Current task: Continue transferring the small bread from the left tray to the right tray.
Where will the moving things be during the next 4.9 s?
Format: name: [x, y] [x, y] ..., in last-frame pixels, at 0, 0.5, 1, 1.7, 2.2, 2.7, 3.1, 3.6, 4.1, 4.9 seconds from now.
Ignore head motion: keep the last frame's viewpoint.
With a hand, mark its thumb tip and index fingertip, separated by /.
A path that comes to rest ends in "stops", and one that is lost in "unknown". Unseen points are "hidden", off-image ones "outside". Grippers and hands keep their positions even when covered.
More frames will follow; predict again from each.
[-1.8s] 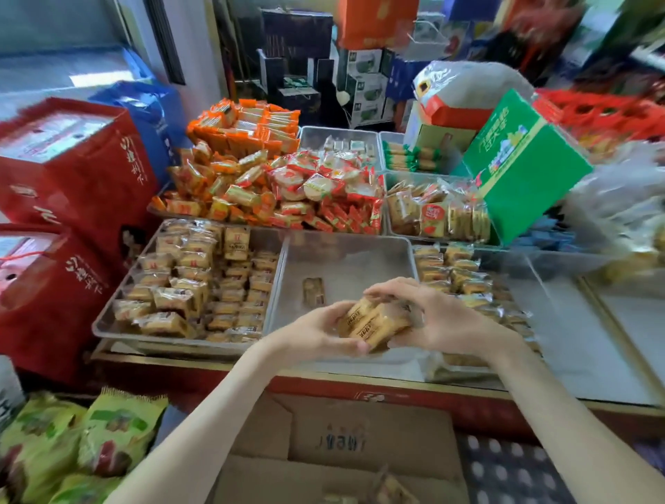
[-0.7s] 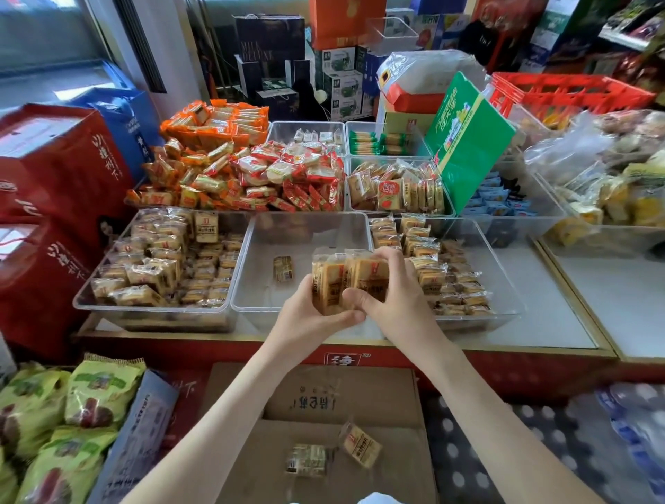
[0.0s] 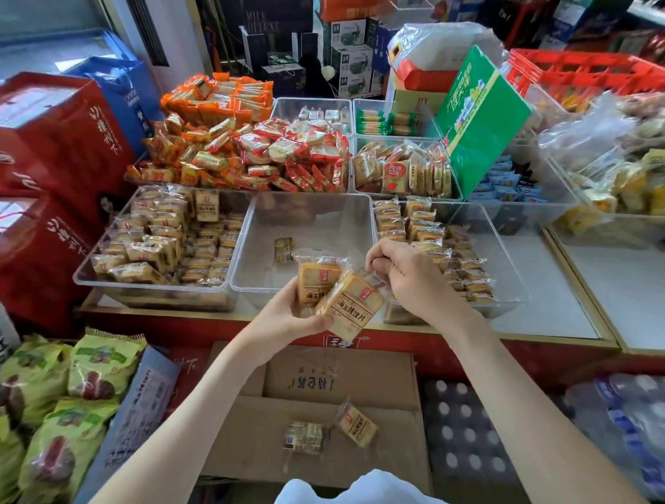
small wrapped bread packet: [351, 304] [362, 238] [345, 240] [328, 238] [352, 264] [372, 272] [418, 274] [454, 258] [478, 223] [444, 208]
small wrapped bread packet: [317, 281] [319, 253] [295, 239] [275, 240] [308, 252] [335, 252] [381, 251] [426, 235] [393, 211] [408, 241]
left hand: [338, 320]/[335, 280] [325, 254]/[333, 253] [328, 242]/[326, 235] [316, 259]/[311, 241] [343, 276]/[327, 255] [363, 273]/[354, 260] [410, 274]/[389, 255] [461, 248]/[429, 245] [403, 213]/[398, 209] [406, 256]/[405, 248]
right hand: [378, 259]/[370, 270] [378, 238]/[378, 241] [337, 270]/[338, 229] [332, 250]/[373, 179] [339, 277]/[358, 241] [398, 260]/[391, 242] [435, 273]/[436, 266] [475, 249]/[467, 253] [476, 223]/[459, 222] [421, 231]/[409, 218]

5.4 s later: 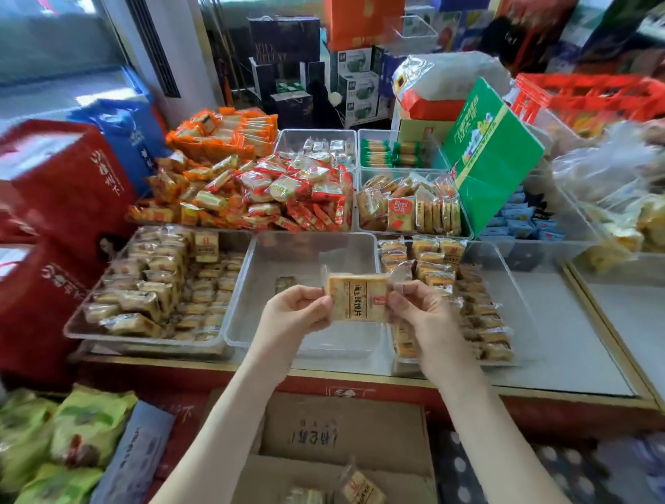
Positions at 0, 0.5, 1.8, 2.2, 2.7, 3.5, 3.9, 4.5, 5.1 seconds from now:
small wrapped bread packet: [359, 297] [309, 310] [482, 279] [456, 262] stops
small wrapped bread packet: [285, 284] [285, 284] [285, 284] [285, 284] [285, 284] [296, 285] [310, 300] [305, 331] [328, 333]
left hand: [334, 300]/[331, 299] [264, 308]/[262, 311] [471, 262]/[476, 271] [408, 296]/[391, 277] [253, 313]/[235, 302] [270, 296]/[275, 288] [275, 298]/[277, 301] [253, 327]/[254, 334] [303, 338]/[311, 316]
right hand: [387, 296]/[383, 293] [341, 299]/[343, 308] [470, 294]/[481, 263] [461, 273]/[467, 259] [326, 291]/[297, 266] [297, 278]/[297, 270] [326, 287]/[315, 284] [350, 323]/[341, 323] [366, 321]/[363, 298]

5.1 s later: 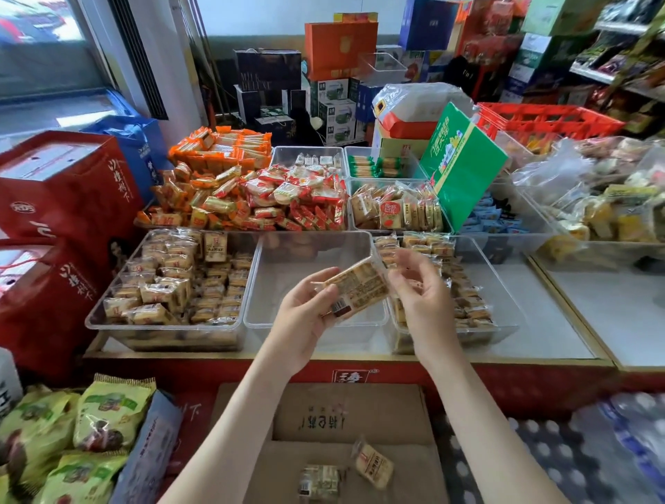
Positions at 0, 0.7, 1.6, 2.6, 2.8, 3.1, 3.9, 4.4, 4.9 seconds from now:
small wrapped bread packet: [356, 288] [426, 276] [451, 255] hidden hidden hidden hidden hidden hidden
small wrapped bread packet: hidden hidden hidden [151, 310] [151, 310] [154, 265] [273, 294] [275, 298] [290, 297]
small wrapped bread packet: hidden hidden hidden [143, 289] [143, 289] [152, 283] [234, 282] [247, 298] [238, 310]
left hand: [340, 287]/[343, 273] [424, 270]/[426, 266] [399, 281]/[387, 266] [141, 331]/[122, 314] [145, 330]/[125, 305] [143, 286]/[150, 273] [238, 291]/[243, 283] [241, 293]/[233, 277] [238, 303]/[248, 303]
right hand: [389, 271]/[386, 253] [421, 301]/[421, 260] [452, 254]/[460, 234] [152, 314]/[151, 282] [155, 318]/[146, 282] [149, 290]/[138, 257] [251, 281]/[264, 271] [268, 278]/[248, 280] [290, 281]/[280, 283]

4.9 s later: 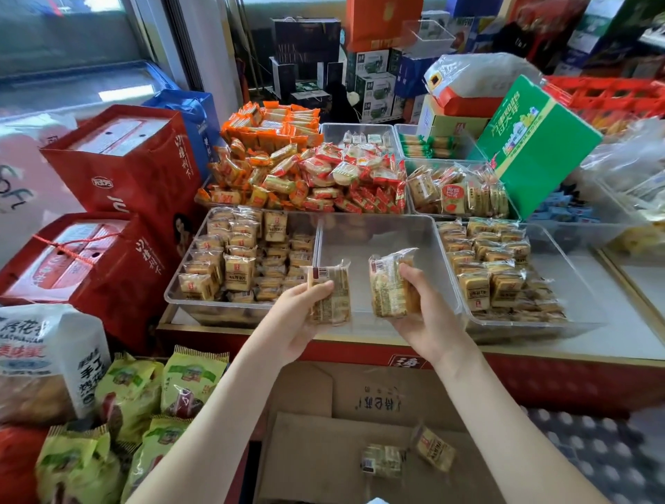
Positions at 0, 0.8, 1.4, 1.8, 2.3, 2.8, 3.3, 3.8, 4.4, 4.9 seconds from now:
small wrapped bread packet: [393, 285] [377, 306] [358, 311] [390, 296] [364, 265] [346, 242] [342, 241] stops
small wrapped bread packet: [328, 294] [314, 303] [313, 290] [307, 285] [295, 258] [275, 252] [290, 252] [346, 257] [339, 251] [339, 251]
left hand: [333, 288]/[339, 288] [314, 299]/[304, 279] [313, 284]/[295, 278] [307, 277]/[294, 276] [304, 271]/[291, 251] [283, 258]/[272, 247] [300, 258]/[287, 254] [299, 268]/[295, 248] [229, 284]/[215, 255] [218, 287]/[202, 257]
right hand: [397, 269]/[380, 270] [368, 295]/[349, 291] [356, 292]/[337, 300] [395, 279]/[368, 282] [362, 290]/[363, 250] [332, 244]/[356, 241] [308, 238]/[315, 228] [345, 266]/[345, 247] [288, 242]/[291, 219] [239, 280]/[238, 250]

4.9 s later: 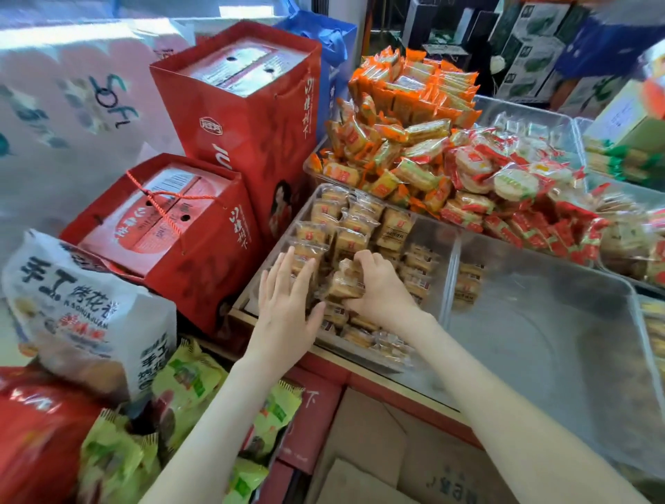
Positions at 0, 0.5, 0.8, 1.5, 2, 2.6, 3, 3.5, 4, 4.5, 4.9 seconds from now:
small wrapped bread packet: [347, 281] [465, 368] [546, 443] outside outside outside [536, 326] [468, 295] stops
small wrapped bread packet: hidden [420, 351] [455, 403] outside [460, 435] [511, 391] [453, 320] [420, 306] [484, 308] [525, 340] [461, 309]
left hand: [316, 305]/[308, 261] [466, 393]/[443, 358] [520, 466]/[474, 413] outside [481, 464]/[470, 430] [518, 385]/[520, 417] [456, 310]/[457, 328] [432, 302]/[422, 295] [490, 295]/[466, 286] [487, 320]/[482, 324] [353, 312]/[358, 286]
right hand: [343, 300]/[351, 260] [485, 361]/[487, 334] [506, 469]/[531, 399] outside outside/[595, 489] outside/[635, 410] [539, 335]/[538, 321] [472, 304]/[495, 289] [510, 306]/[506, 307] [555, 318]/[552, 317] [475, 302]/[474, 302]

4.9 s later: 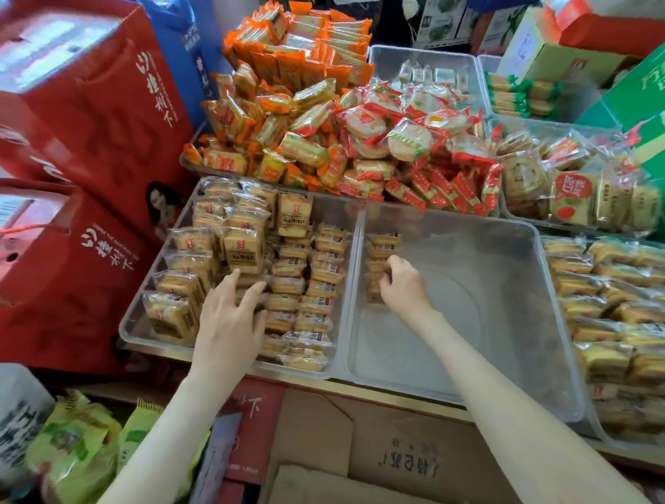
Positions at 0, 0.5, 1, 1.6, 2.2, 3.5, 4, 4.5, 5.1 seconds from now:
small wrapped bread packet: [243, 249] [243, 249] [254, 242] [412, 361] [547, 466] outside outside [521, 487] [383, 298]
small wrapped bread packet: hidden hidden [226, 251] [356, 336] outside outside [366, 499] [314, 435] [302, 336]
left hand: [254, 318]/[253, 289] [213, 270]/[198, 239] [224, 261]/[220, 223] [361, 361]/[351, 343] outside/[366, 498] outside/[333, 491] outside/[363, 495] [321, 455]/[326, 436] [304, 359]/[297, 329]
right hand: [386, 277]/[385, 276] [244, 255]/[252, 195] [238, 278]/[241, 223] [409, 374]/[394, 329] [557, 481]/outside [428, 496]/outside outside/[402, 496] outside/[461, 424] [365, 305]/[415, 283]

